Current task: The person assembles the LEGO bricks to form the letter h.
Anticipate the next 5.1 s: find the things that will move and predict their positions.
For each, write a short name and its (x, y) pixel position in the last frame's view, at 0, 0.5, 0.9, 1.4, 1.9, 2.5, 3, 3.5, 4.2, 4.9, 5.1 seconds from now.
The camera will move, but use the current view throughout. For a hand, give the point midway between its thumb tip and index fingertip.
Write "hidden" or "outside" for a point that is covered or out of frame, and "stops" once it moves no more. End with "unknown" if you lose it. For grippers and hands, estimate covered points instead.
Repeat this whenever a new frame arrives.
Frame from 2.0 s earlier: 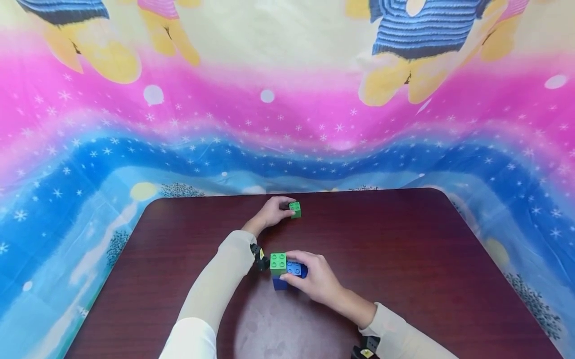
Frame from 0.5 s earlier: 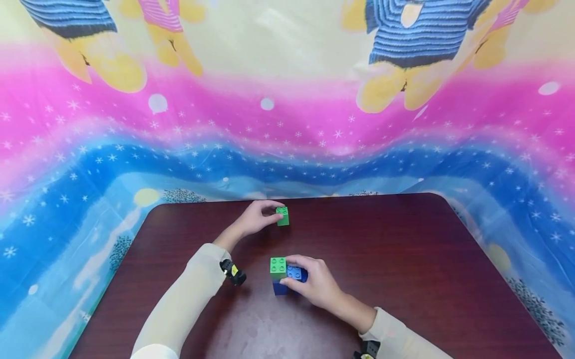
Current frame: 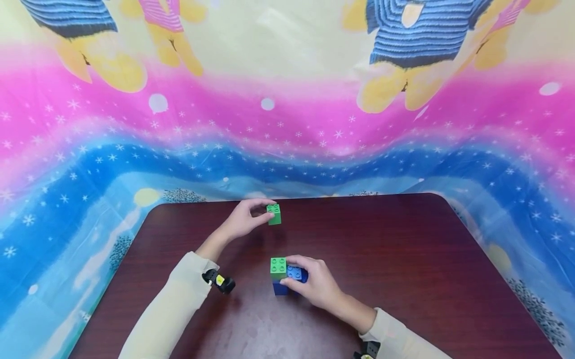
small green LEGO brick: (274, 214) (270, 221) (271, 234) (275, 251) (276, 255) stops
left hand: (278, 210) (274, 216) (275, 230) (278, 249) (280, 254) stops

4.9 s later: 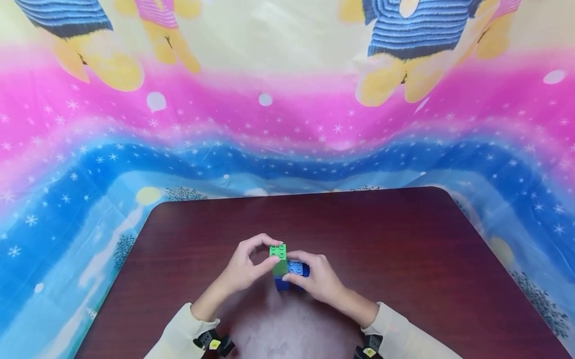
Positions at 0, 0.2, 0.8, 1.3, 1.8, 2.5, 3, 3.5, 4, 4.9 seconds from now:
small green LEGO brick: (279, 254) (278, 254) (278, 255) (278, 256) (278, 255) (279, 254) (278, 231) (277, 220) (279, 215) (300, 215)
blue and green LEGO assembly: (288, 272) (288, 272) (288, 272) (288, 272) (289, 274) (290, 274) (289, 262) (288, 255) (289, 248) (308, 243)
left hand: (283, 253) (283, 253) (282, 253) (283, 255) (282, 262) (283, 268) (282, 253) (278, 245) (280, 244) (301, 243)
right hand: (286, 268) (285, 268) (287, 266) (286, 268) (293, 269) (302, 271) (303, 261) (302, 254) (304, 250) (322, 245)

